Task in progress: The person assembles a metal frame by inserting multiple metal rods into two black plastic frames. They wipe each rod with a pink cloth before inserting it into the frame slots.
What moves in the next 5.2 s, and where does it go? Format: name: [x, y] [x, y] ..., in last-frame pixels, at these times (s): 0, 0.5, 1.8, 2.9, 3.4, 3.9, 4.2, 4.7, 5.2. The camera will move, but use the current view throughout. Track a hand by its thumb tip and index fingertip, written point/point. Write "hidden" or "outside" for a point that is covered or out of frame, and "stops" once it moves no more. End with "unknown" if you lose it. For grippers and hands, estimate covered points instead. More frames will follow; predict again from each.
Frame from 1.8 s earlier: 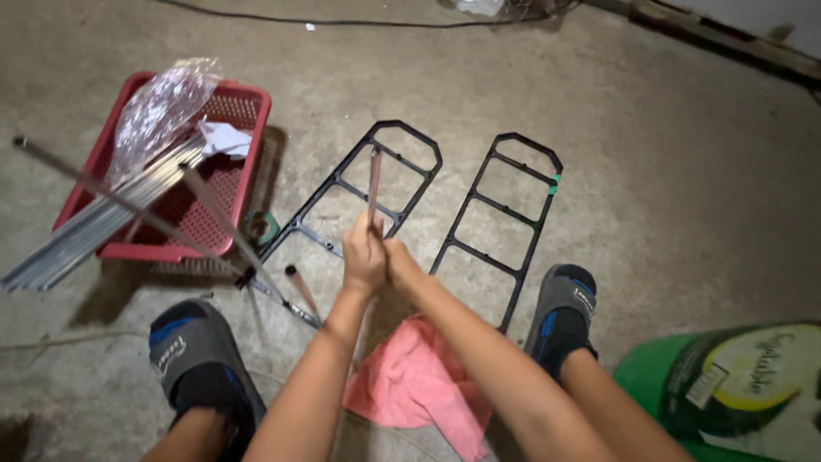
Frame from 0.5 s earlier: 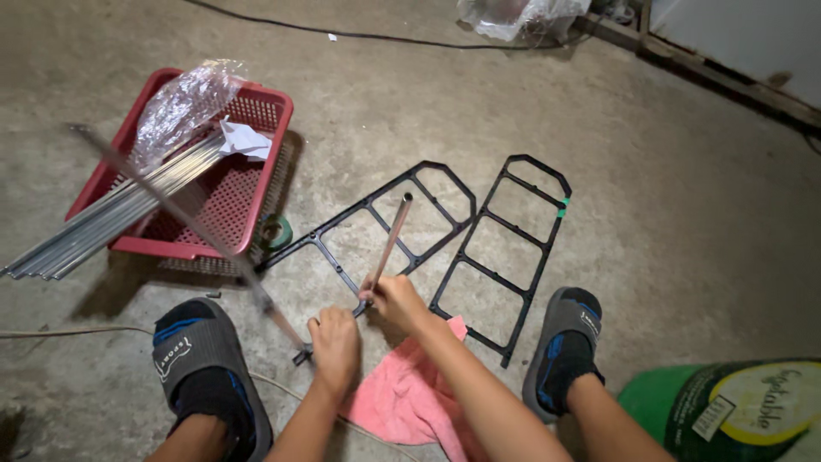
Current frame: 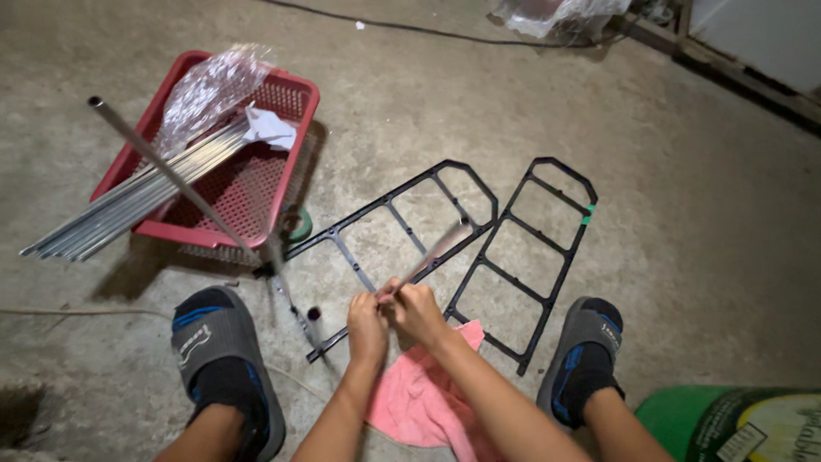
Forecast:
pink cloth: [421, 398] [421, 398] [421, 398] [421, 398] [421, 398] [437, 386] [500, 346] [538, 273] [534, 314]
black plastic frame: [378, 244] [380, 248] [401, 261] stops
metal rod: [426, 261] [424, 249] [438, 286] stops
metal rod: [316, 234] hidden hidden [428, 138] outside [589, 260] [545, 263] [582, 282] [629, 286]
left hand: [382, 303]/[380, 303] [379, 315]/[371, 289] [167, 254]/[169, 257] [373, 195]/[355, 205] [606, 322]/[605, 313] [529, 323]/[517, 328] [509, 319]/[503, 330] [512, 373]/[506, 377] [495, 337]/[470, 342]
right hand: [386, 298]/[383, 296] [396, 307]/[407, 275] [316, 291]/[314, 290] [476, 298]/[437, 275] [533, 283]/[523, 278] [469, 406]/[476, 398] [531, 338]/[523, 331] [576, 266]/[562, 272] [564, 325]/[571, 301]

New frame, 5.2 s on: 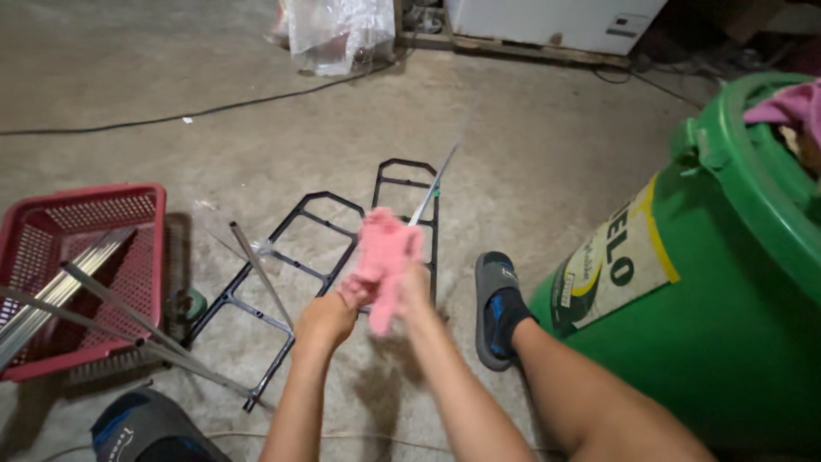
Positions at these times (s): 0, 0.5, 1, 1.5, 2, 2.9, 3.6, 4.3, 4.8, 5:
pink cloth: [384, 261] [372, 343] [420, 243] [386, 268] [349, 270] [425, 250] stops
black plastic frame: [280, 282] [280, 282] [280, 282] [280, 282] [280, 282] [280, 282] [280, 282] [273, 260] stops
metal rod: [423, 205] [355, 176] [409, 291] [357, 257] [352, 212] [321, 177] [231, 192] [190, 217] [189, 235] [190, 226]
left hand: [353, 289]/[343, 305] [359, 215]/[367, 228] [392, 329]/[397, 343] [362, 305]/[370, 315] [348, 270]/[355, 264] [285, 324]/[282, 321] [249, 325]/[240, 310] [245, 293]/[244, 278] [245, 292]/[255, 299] [249, 290]/[254, 293]
right hand: [396, 255]/[400, 237] [383, 312]/[371, 305] [434, 221]/[427, 217] [375, 245]/[377, 239] [358, 255]/[357, 255] [323, 228]/[322, 224] [268, 242]/[261, 239] [244, 268]/[228, 264] [241, 278]/[226, 283] [235, 278]/[228, 279]

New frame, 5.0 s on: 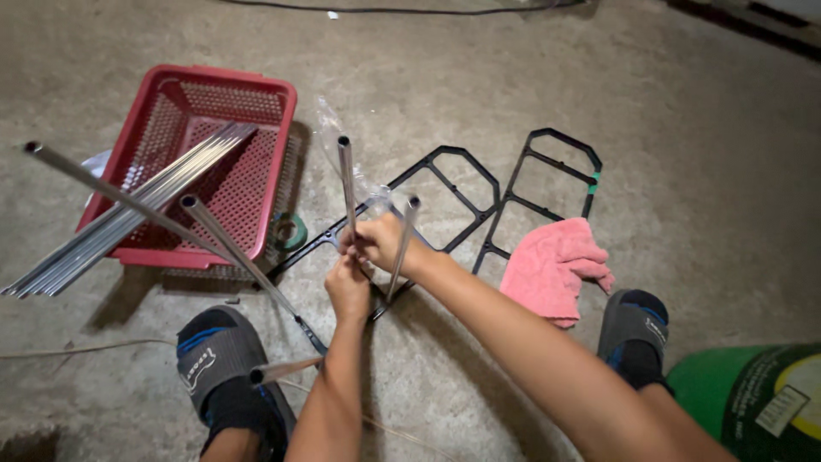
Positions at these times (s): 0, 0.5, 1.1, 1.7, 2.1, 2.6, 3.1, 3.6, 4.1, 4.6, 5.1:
black plastic frame: [400, 231] [402, 224] [399, 232] [399, 236] [402, 250] stops
metal rod: [349, 199] [382, 221] [327, 235] [366, 211] [366, 229] stops
metal rod: hidden hidden hidden hidden hidden hidden hidden [176, 176] outside outside [622, 165]
left hand: [357, 252]/[360, 256] [383, 250]/[375, 239] [354, 266]/[359, 258] [365, 259]/[365, 250] [368, 297]/[349, 274] [311, 349]/[313, 338] [127, 252]/[114, 250] [132, 239]/[130, 242] [115, 186]/[116, 191] [520, 84]/[496, 101] [610, 256]/[601, 254]
right hand: [354, 244]/[346, 244] [375, 253]/[361, 248] [348, 256]/[337, 247] [364, 251]/[355, 245] [437, 262]/[427, 255] [307, 416]/[300, 412] [199, 279]/[200, 257] [181, 278]/[174, 264] [86, 249]/[96, 229] [593, 106]/[533, 52] [625, 259]/[621, 253]

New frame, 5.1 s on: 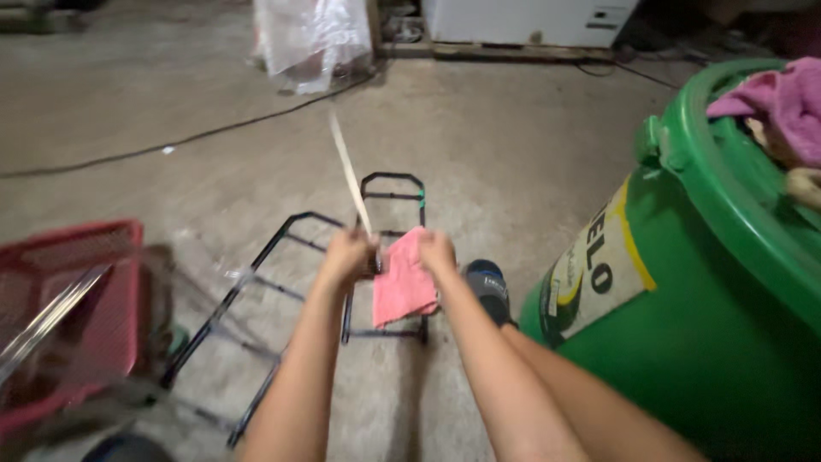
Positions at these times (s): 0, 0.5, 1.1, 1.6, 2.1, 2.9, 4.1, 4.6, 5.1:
pink cloth: [404, 280] [408, 274] [331, 281] [357, 264] [350, 341] [419, 267] [427, 257] [353, 269] [341, 216]
metal rod: [350, 180] [338, 243] [381, 160] [397, 147] [305, 148] [426, 285] [369, 296] [379, 234] [379, 193]
left hand: [378, 239]/[374, 241] [362, 301]/[367, 293] [361, 297]/[361, 295] [381, 300]/[385, 305] [343, 232]/[354, 248] [404, 335]/[405, 338] [348, 337]/[349, 359] [364, 299]/[368, 290] [367, 274]/[355, 267]
right hand: [419, 239]/[419, 236] [406, 280]/[409, 275] [369, 241]/[385, 232] [389, 227]/[380, 236] [352, 282]/[340, 281] [447, 235]/[438, 239] [432, 235]/[421, 228] [378, 254]/[371, 256] [378, 196]/[365, 189]

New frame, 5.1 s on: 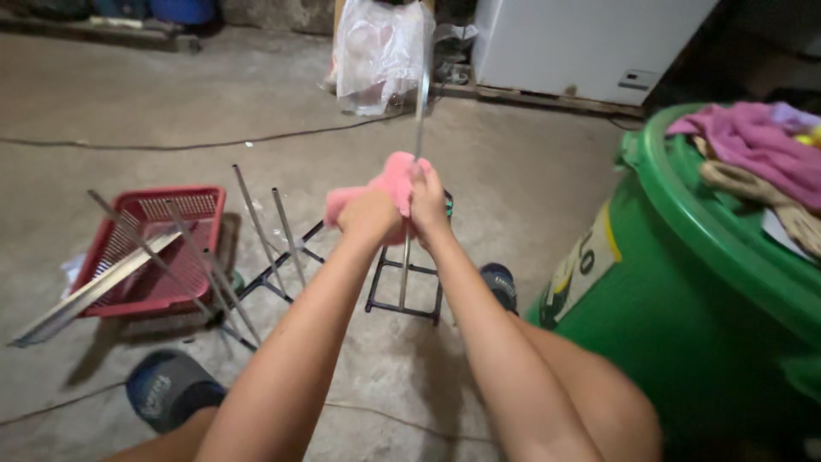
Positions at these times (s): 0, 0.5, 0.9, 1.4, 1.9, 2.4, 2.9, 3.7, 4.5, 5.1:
pink cloth: [382, 190] [377, 205] [381, 238] [381, 272] [450, 235] stops
metal rod: [416, 167] [394, 112] [297, 83] [263, 150] [294, 105] [226, 123] [224, 178] [218, 161] [205, 167] [212, 175]
left hand: [398, 225]/[389, 221] [394, 98]/[394, 107] [311, 90]/[316, 96] [249, 150]/[256, 151] [303, 122]/[301, 122] [231, 153]/[230, 168] [200, 182]/[206, 184] [249, 164]/[246, 172] [222, 198]/[222, 199] [229, 203]/[225, 203]
right hand: [414, 169]/[405, 165] [399, 139]/[392, 139] [373, 179]/[374, 179] [386, 253]/[383, 245] [311, 160]/[303, 164] [239, 209]/[235, 212] [241, 242]/[237, 244] [247, 236]/[244, 239] [250, 250]/[240, 252] [244, 249]/[241, 251]

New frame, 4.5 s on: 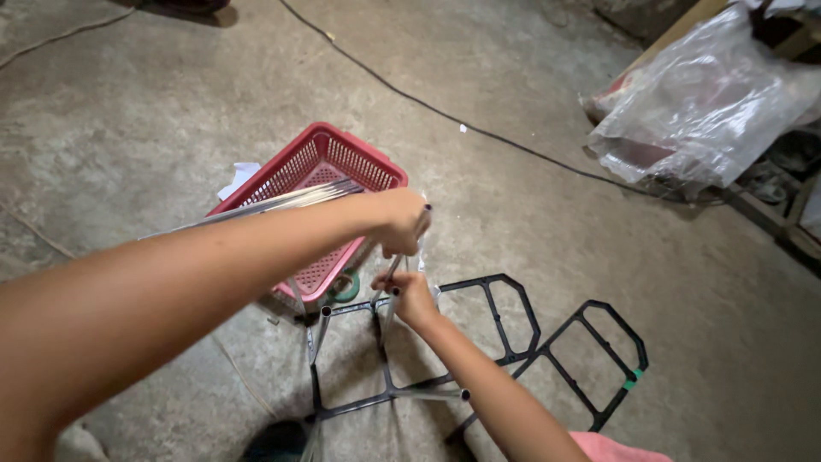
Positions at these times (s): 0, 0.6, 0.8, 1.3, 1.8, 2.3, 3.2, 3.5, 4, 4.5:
metal rod: [389, 318] [389, 318] [389, 318] [389, 318] [389, 318] [389, 318] [409, 319] [409, 292] [362, 324] [362, 324]
metal rod: [403, 252] [404, 254] [411, 259] [416, 265] [418, 283] [396, 251] stops
metal rod: [319, 338] [319, 338] [319, 338] [319, 338] [319, 338] [319, 338] [319, 338] [319, 338] [295, 332] [292, 333]
left hand: [398, 252]/[398, 251] [403, 254]/[399, 247] [408, 257]/[409, 244] [411, 279]/[391, 278] [404, 301]/[387, 295] [388, 280]/[371, 276] [408, 338]/[407, 336] [415, 316]/[422, 294] [308, 319]/[333, 317] [288, 356]/[298, 347]
right hand: [388, 292]/[377, 288] [384, 284]/[379, 283] [389, 286]/[380, 288] [374, 297]/[387, 303] [372, 303]/[368, 289] [398, 326]/[400, 306] [384, 348]/[387, 348] [385, 342]/[393, 342] [372, 424]/[386, 426] [296, 352]/[305, 358]

